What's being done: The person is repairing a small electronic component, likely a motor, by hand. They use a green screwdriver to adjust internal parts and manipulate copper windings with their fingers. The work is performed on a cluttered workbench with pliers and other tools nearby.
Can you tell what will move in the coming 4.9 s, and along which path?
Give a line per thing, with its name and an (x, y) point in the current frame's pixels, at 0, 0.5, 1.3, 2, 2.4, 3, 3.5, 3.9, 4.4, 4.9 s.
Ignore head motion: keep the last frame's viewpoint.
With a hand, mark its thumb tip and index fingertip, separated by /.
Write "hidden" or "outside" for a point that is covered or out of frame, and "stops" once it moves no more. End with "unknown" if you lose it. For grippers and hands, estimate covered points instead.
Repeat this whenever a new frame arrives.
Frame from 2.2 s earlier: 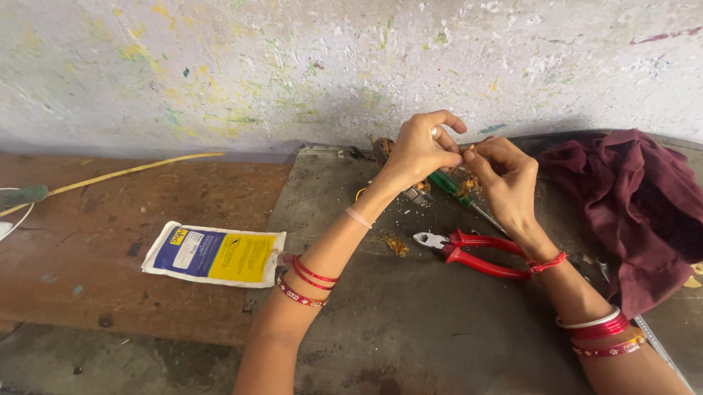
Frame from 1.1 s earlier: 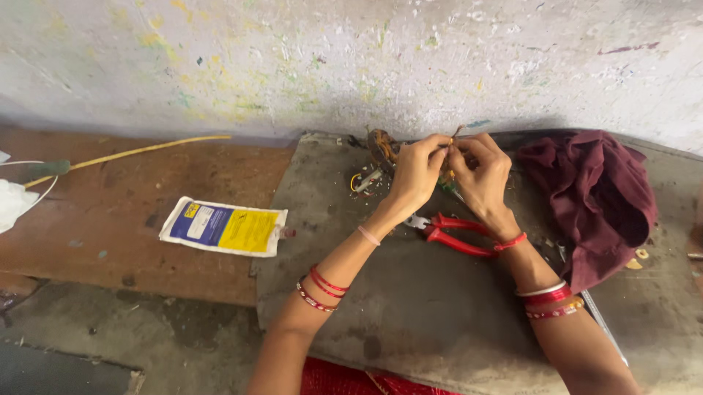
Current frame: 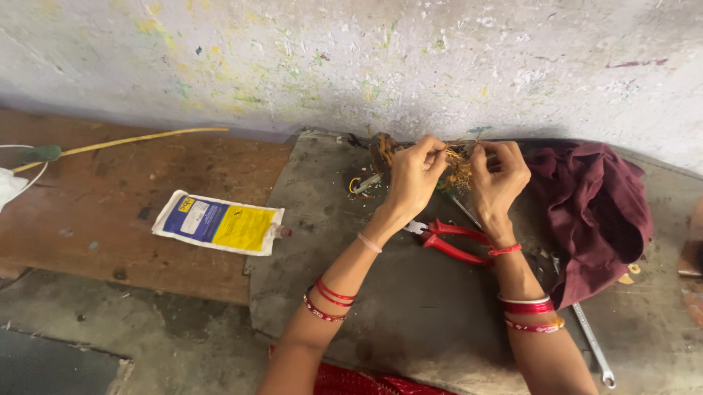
round motor stator with copper windings: (387, 158) (387, 158) (387, 158) (388, 165) (390, 165) (393, 162) (399, 167) (398, 179) (397, 179) (403, 180)
left hand: (446, 152)/(444, 150) (439, 153)/(438, 148) (384, 121)/(386, 112) (385, 132)/(383, 127) (373, 131)/(382, 129) (375, 137)/(388, 128) (385, 172)/(386, 148) (398, 157)/(388, 147) (394, 153)/(388, 150) (405, 164)/(400, 155)
right hand: (479, 147)/(481, 147) (497, 154)/(493, 151) (506, 141)/(497, 155) (407, 178)/(407, 164) (405, 178)/(409, 167) (402, 190)/(406, 165) (415, 182)/(420, 160) (426, 172)/(426, 163) (423, 178)/(430, 156) (413, 185)/(410, 171)

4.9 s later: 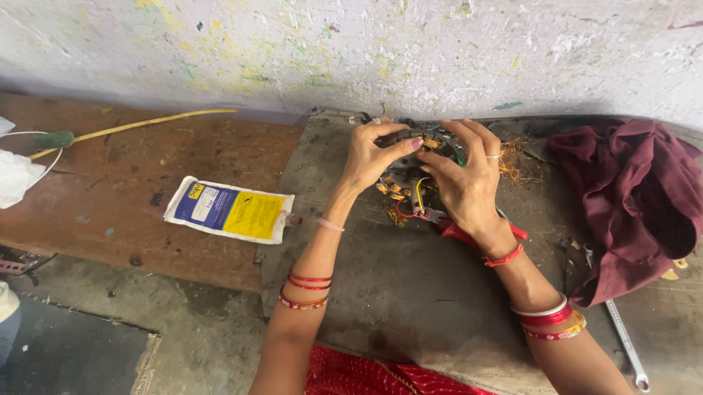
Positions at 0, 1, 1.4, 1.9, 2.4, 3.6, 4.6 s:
round motor stator with copper windings: (415, 163) (420, 164) (420, 167) (414, 153) (422, 165) (430, 165) (411, 162)
left hand: (418, 144)/(413, 133) (423, 151)/(417, 138) (425, 160)/(426, 139) (421, 157)/(423, 134) (422, 180)/(430, 153) (441, 180)/(445, 153) (420, 153)/(420, 131)
right hand: (427, 168)/(423, 153) (467, 142)/(470, 144) (466, 135)/(465, 136) (451, 104)/(448, 108) (456, 104)/(454, 109) (482, 90)/(474, 96) (449, 135)/(443, 121)

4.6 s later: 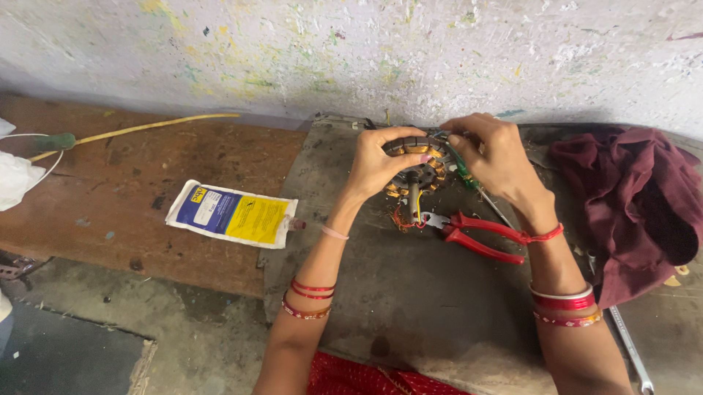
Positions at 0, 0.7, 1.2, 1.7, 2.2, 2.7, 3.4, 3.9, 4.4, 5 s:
round motor stator with copper windings: (416, 167) (426, 169) (428, 167) (423, 165) (439, 156) (419, 143) (423, 170) stops
left hand: (425, 158)/(425, 137) (439, 171)/(432, 149) (435, 168)/(435, 140) (427, 148)/(414, 127) (441, 157)/(427, 145) (424, 149)/(417, 134) (412, 133)/(412, 138) (424, 134)/(417, 126) (422, 141)/(425, 137) (412, 128)/(415, 147)
right hand: (455, 140)/(449, 127) (448, 140)/(450, 135) (451, 136)/(456, 131) (456, 141)/(456, 152) (459, 144)/(458, 159) (447, 154)/(446, 154) (463, 144)/(465, 143) (428, 168)/(430, 162) (439, 163)/(443, 158) (459, 154)/(462, 150)

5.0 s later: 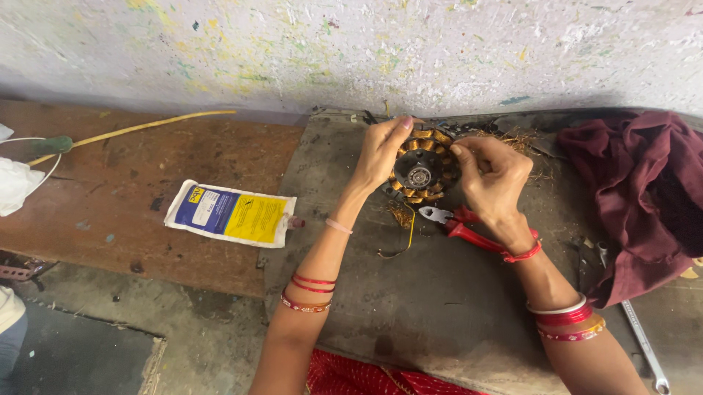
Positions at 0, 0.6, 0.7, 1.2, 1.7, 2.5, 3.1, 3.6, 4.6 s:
left hand: (410, 120)/(414, 139) (430, 152)/(426, 124) (432, 153)/(428, 125) (442, 158)/(439, 133) (435, 143)/(434, 129) (425, 148)/(418, 126) (407, 123)/(417, 125) (415, 132)/(425, 130) (436, 159)/(441, 145)
right hand: (458, 146)/(461, 142) (471, 142)/(470, 136) (472, 145)/(470, 140) (475, 136)/(474, 131) (460, 150)/(461, 148) (464, 161)/(458, 154) (483, 136)/(481, 125) (447, 149)/(454, 137) (456, 157)/(460, 139)

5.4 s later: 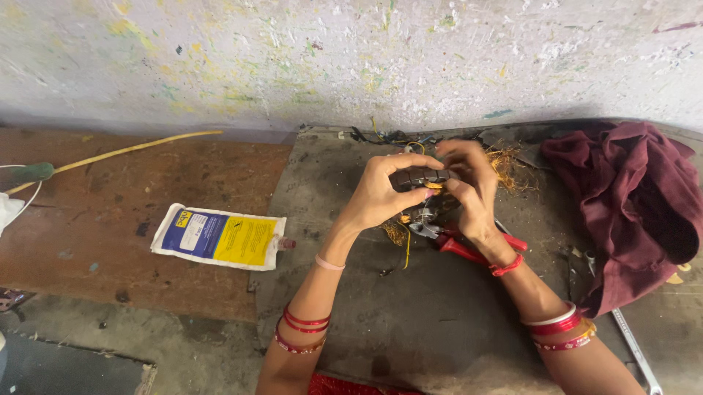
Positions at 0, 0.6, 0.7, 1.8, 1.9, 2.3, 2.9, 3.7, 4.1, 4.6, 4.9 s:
left hand: (429, 194)/(438, 169) (415, 176)/(416, 142) (418, 178)/(421, 144) (425, 181)/(427, 145) (424, 182)/(427, 145) (426, 181)/(429, 147) (424, 179)/(427, 148) (426, 181)/(428, 147) (429, 180)/(429, 154) (408, 166)/(413, 145) (423, 173)/(420, 149)
right hand: (453, 186)/(445, 151) (435, 169)/(438, 157) (435, 169)/(437, 157) (440, 166)/(444, 161) (438, 168)/(441, 161) (444, 167)/(444, 158) (474, 151)/(472, 150) (441, 167)/(441, 161) (443, 166)/(446, 159) (473, 150)/(473, 152) (441, 162)/(440, 156)

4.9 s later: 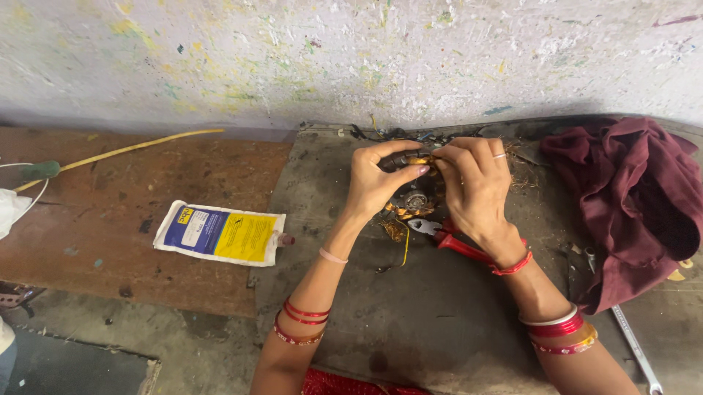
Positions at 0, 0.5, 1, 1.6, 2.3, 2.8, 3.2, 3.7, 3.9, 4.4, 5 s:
left hand: (424, 169)/(421, 146) (426, 177)/(425, 152) (429, 181)/(428, 160) (426, 178)/(426, 152) (411, 179)/(424, 151) (413, 183)/(426, 153) (415, 180)/(429, 155) (426, 178)/(427, 159) (426, 177)/(425, 153) (428, 178)/(426, 157) (430, 179)/(427, 159)
right hand: (442, 158)/(441, 152) (437, 165)/(438, 159) (460, 148)/(457, 144) (443, 167)/(442, 162) (425, 175)/(436, 161) (428, 173)/(435, 170) (455, 164)/(453, 160) (459, 161)/(451, 154) (452, 166)/(441, 155) (443, 170)/(443, 164) (444, 174)/(439, 161)

